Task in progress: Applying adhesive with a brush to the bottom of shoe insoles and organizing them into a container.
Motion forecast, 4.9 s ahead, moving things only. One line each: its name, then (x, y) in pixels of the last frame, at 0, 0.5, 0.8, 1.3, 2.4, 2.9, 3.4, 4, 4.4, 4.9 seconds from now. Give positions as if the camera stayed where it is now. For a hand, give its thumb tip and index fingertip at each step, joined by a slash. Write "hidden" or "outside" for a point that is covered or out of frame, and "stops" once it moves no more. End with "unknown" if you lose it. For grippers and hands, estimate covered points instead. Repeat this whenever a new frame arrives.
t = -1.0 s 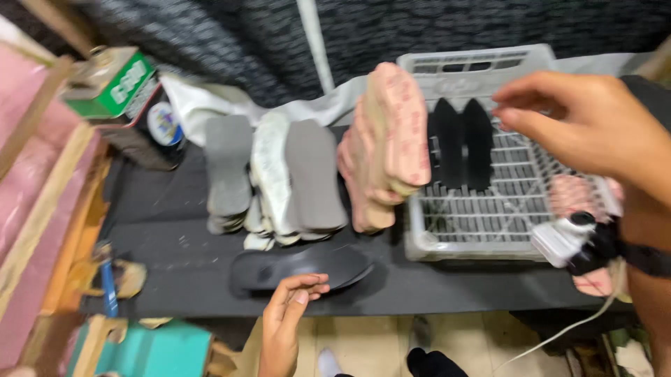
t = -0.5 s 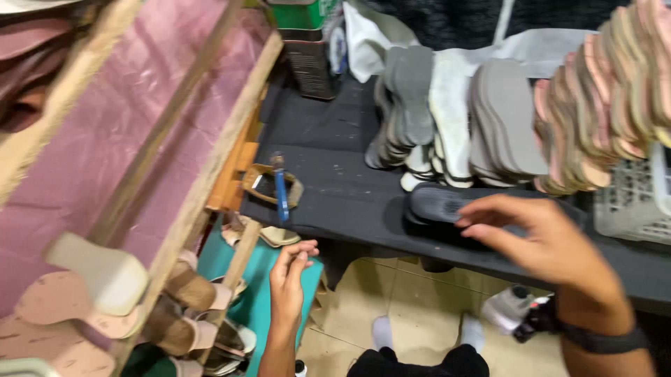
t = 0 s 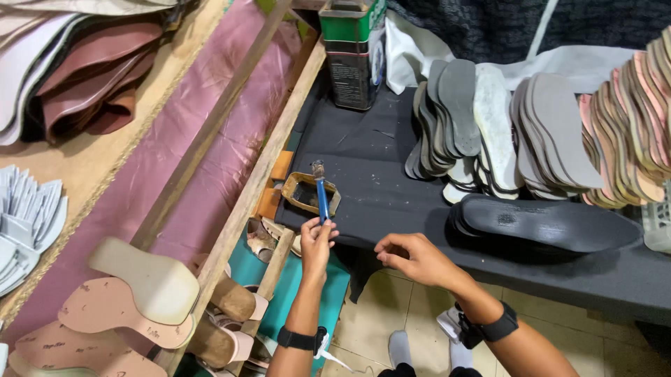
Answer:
blue-handled glue brush: (322, 194) (336, 192) (447, 201) (647, 240) outside (539, 262) (495, 232) (449, 248) (427, 277) (423, 258)
black pointed insole: (547, 223) (547, 223) (547, 223) (538, 214) (484, 205) (435, 239) (410, 278) (397, 274) (394, 278) (389, 276)
left hand: (327, 222)/(322, 220) (340, 223)/(339, 219) (428, 245)/(425, 238) (507, 224)/(508, 197) (518, 232)/(520, 191) (407, 215)/(477, 222) (389, 246)/(444, 249) (373, 241)/(423, 247) (371, 241)/(413, 241) (355, 244)/(415, 250)
right hand: (380, 258)/(379, 253) (409, 246)/(401, 231) (431, 252)/(423, 214) (617, 250)/(630, 248) outside (530, 273)/(526, 260) (486, 244)/(486, 229) (446, 253)/(444, 245) (419, 285)/(417, 276) (416, 270)/(415, 255)

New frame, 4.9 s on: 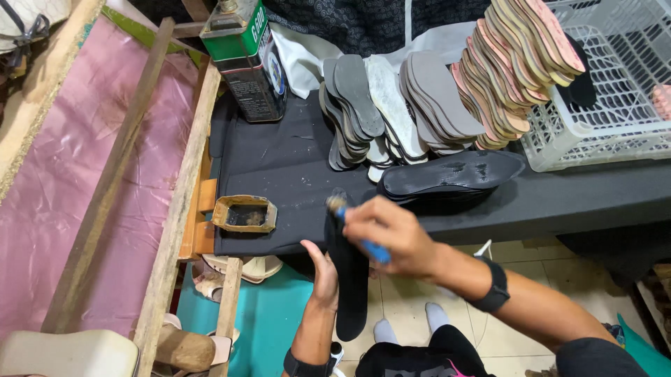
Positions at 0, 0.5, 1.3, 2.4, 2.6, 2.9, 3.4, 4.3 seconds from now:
blue-handled glue brush: (359, 229) (364, 215) (354, 254) (373, 229) (370, 232) (357, 280) (349, 273) (365, 292)
black pointed insole: (348, 266) (348, 264) (346, 269) (345, 258) (347, 258) (340, 247) (336, 218) (314, 222)
left hand: (304, 243)/(362, 232) (297, 240)/(365, 235) (296, 235)/(354, 222) (310, 226)/(361, 218) (315, 223)/(370, 218) (309, 212)/(354, 206) (311, 185)/(354, 180) (280, 191)/(320, 176)
right hand: (356, 243)/(350, 229) (359, 223)/(355, 212) (357, 271)/(346, 259) (370, 234)/(367, 227) (367, 236)/(364, 227) (357, 296)/(349, 279) (351, 282)/(341, 269) (361, 298)/(358, 293)

